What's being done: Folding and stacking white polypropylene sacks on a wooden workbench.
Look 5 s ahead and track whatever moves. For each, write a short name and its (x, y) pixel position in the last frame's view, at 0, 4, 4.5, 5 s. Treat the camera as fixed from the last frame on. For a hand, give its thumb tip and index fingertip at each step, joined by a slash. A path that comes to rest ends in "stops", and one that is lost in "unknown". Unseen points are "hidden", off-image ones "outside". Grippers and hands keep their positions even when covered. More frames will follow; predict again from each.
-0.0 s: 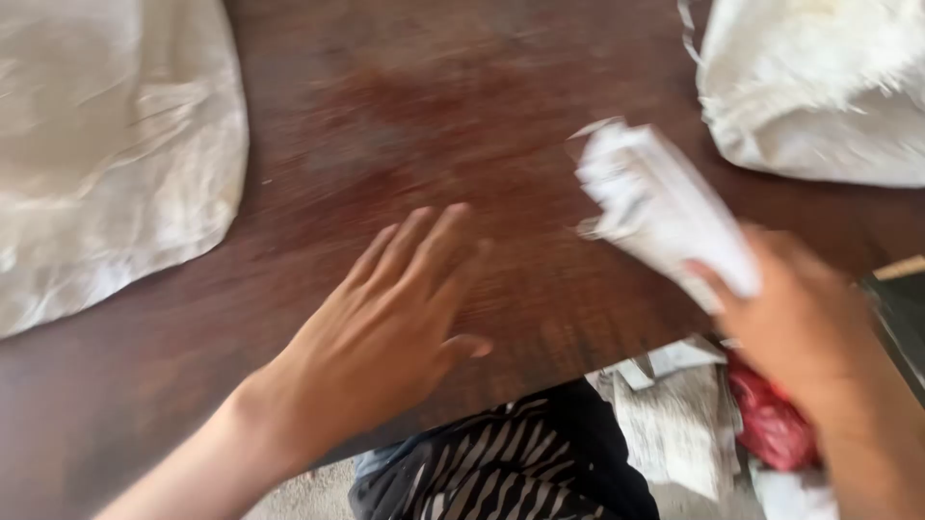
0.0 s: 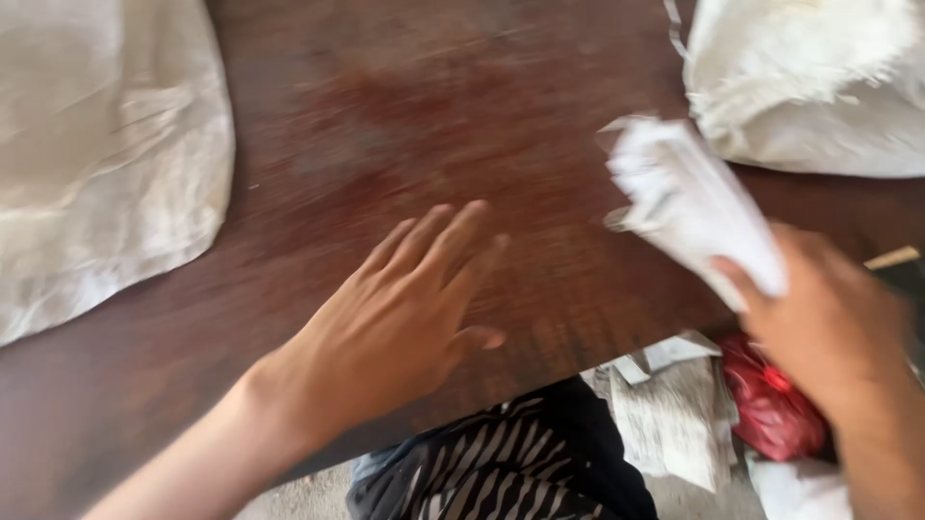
large stuffed white sack with frayed rim: (809, 75) outside outside outside
left hand: (496, 338)/(481, 230) outside outside outside

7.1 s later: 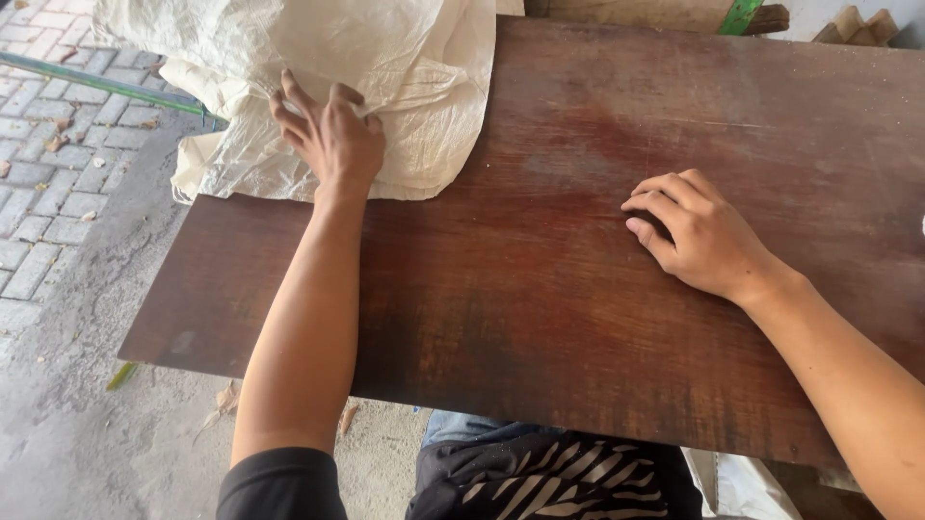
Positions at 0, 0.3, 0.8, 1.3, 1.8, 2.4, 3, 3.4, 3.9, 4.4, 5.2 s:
white sack with black gear logo: (275, 58) (276, 33) (364, 72) (493, 107) (606, 113) (657, 125) (614, 132) (583, 122) (569, 131) (549, 143) (546, 150)
left hand: (371, 127)/(354, 102) (378, 78)/(371, 68) (542, 162)/(552, 146) (601, 238)/(646, 190) (554, 175)/(558, 139) (501, 183)/(472, 177) (428, 153)/(379, 90) (394, 108)/(341, 62) (362, 301)/(364, 277) (293, 288)/(282, 293) (233, 279)/(245, 260)
right hand: (630, 226)/(630, 209) (630, 228)/(627, 210) (631, 231)/(632, 194) (667, 207)/(655, 187) (867, 122)/(841, 121) outside (805, 175)/(839, 218) (804, 164)/(832, 151) (801, 193)/(856, 181) (820, 179)/(866, 175) (909, 155)/outside

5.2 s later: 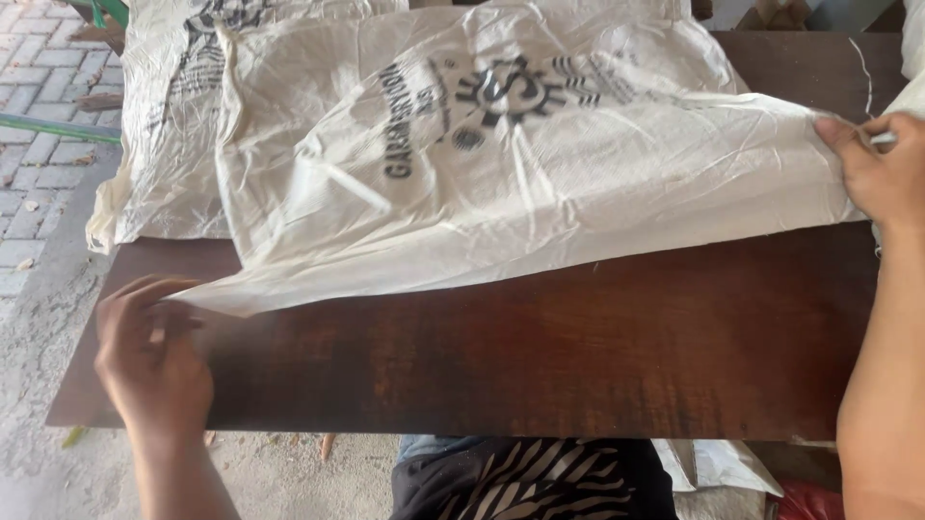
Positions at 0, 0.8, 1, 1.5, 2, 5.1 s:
white sack with black gear logo: (484, 152) (503, 148) (507, 147) (511, 154) (519, 152) (481, 152)
left hand: (174, 312)/(186, 291) (330, 296)/(268, 275) (328, 286)/(283, 279) (339, 286)/(290, 251) (293, 272)/(287, 268) (173, 281)/(171, 283)
right hand: (826, 129)/(863, 140) (801, 164)/(826, 176) (801, 166)/(832, 175) (799, 158)/(823, 177) (828, 149)/(834, 165) unknown

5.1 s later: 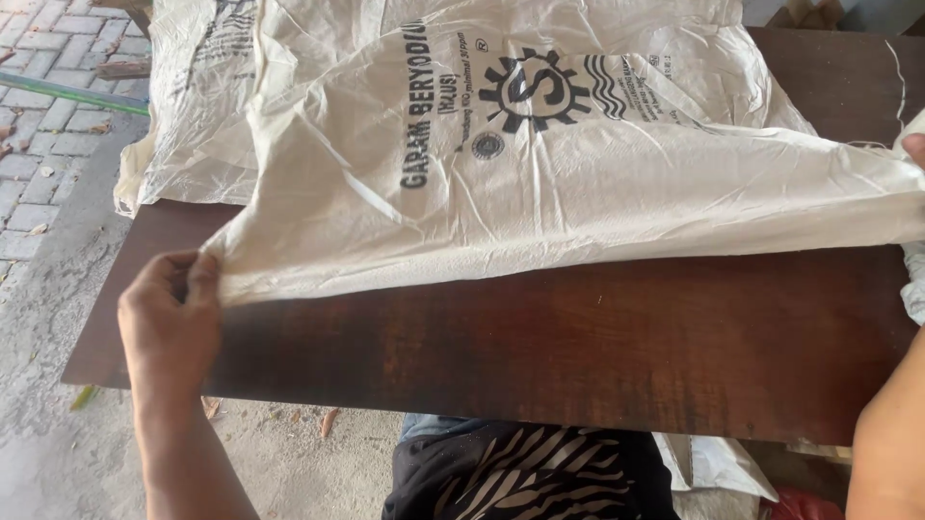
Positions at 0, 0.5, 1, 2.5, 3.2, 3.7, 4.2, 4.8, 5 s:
white sack with black gear logo: (513, 144) (514, 153) (517, 152) (523, 163) (525, 159) (522, 161) (533, 155) (524, 161) (523, 160)
left hand: (205, 256)/(202, 258) (238, 253)/(225, 243) (262, 242)/(230, 242) (243, 195)/(224, 181) (256, 165)/(227, 166) (213, 151)/(197, 150) (231, 164)/(204, 156) (206, 160)/(185, 157) (222, 165)/(204, 178)

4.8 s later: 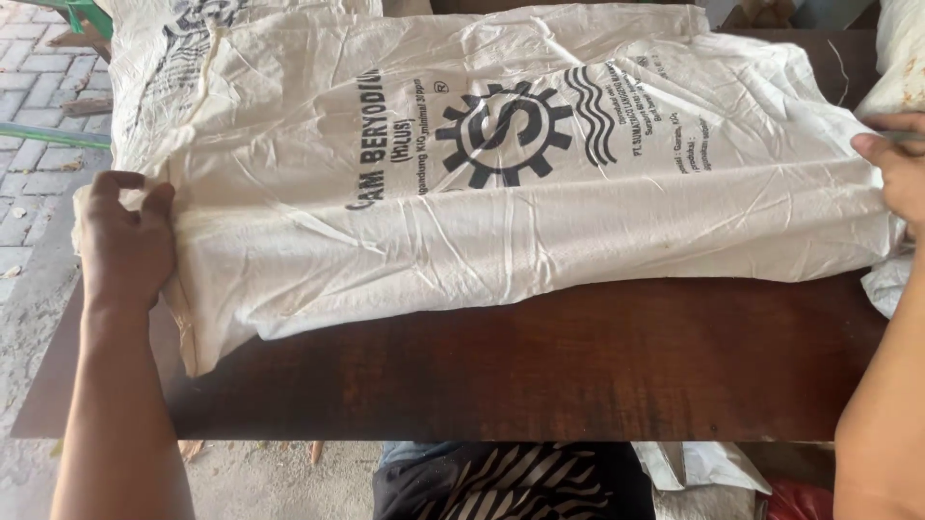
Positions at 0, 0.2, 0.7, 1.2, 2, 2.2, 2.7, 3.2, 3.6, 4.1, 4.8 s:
white sack with black gear logo: (491, 166) (491, 165) (491, 166) (481, 178) (478, 186) (472, 178) (480, 185) (487, 189) (475, 185) (470, 177) (476, 174)
left hand: (166, 185)/(145, 183) (183, 190)/(167, 203) (243, 219)/(242, 200) (217, 261)/(163, 234) (222, 77)/(202, 113) (200, 78)/(190, 85) (187, 70)/(178, 97) (232, 145)/(182, 127) (201, 136)/(165, 141) (203, 182)/(184, 187) (191, 177)/(198, 194)
right hand: (858, 143)/(872, 123) (853, 141)/(864, 130) (727, 138)/(787, 84) (688, 185)/(713, 136) (698, 94)/(760, 82) (716, 91)/(752, 102) (727, 107)/(758, 126) (569, 206)/(576, 132) (512, 303)/(485, 228) (518, 301)/(492, 226) (518, 302)/(493, 225)

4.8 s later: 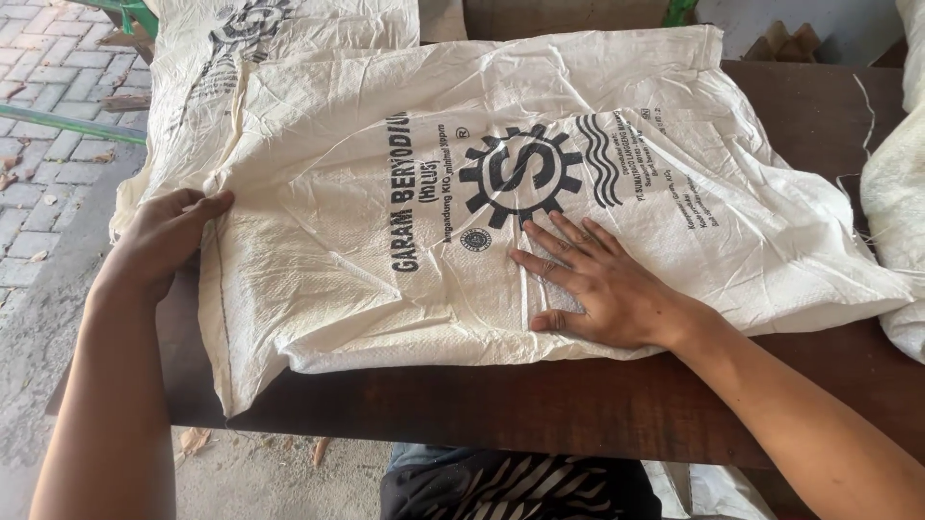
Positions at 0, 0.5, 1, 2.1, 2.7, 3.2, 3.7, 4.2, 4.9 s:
white sack with black gear logo: (499, 202) (511, 187) (675, 208) (676, 231) (600, 178) (563, 170) (564, 170) (625, 174) (583, 194)
left hand: (225, 195)/(230, 210) outside/(231, 16) outside (573, 316)/(572, 261) (444, 196)/(440, 174) (385, 143)/(360, 157) (385, 134)/(368, 131) (483, 228)/(470, 237) (426, 156)/(401, 143)
right hand: (536, 331)/(514, 253) (538, 369)/(509, 271) (597, 388)/(587, 335) (805, 326)/(798, 292) (765, 160)/(797, 117) (753, 166)/(777, 191) (732, 172)/(797, 153) (768, 152)/(794, 137) (638, 242)/(649, 177)

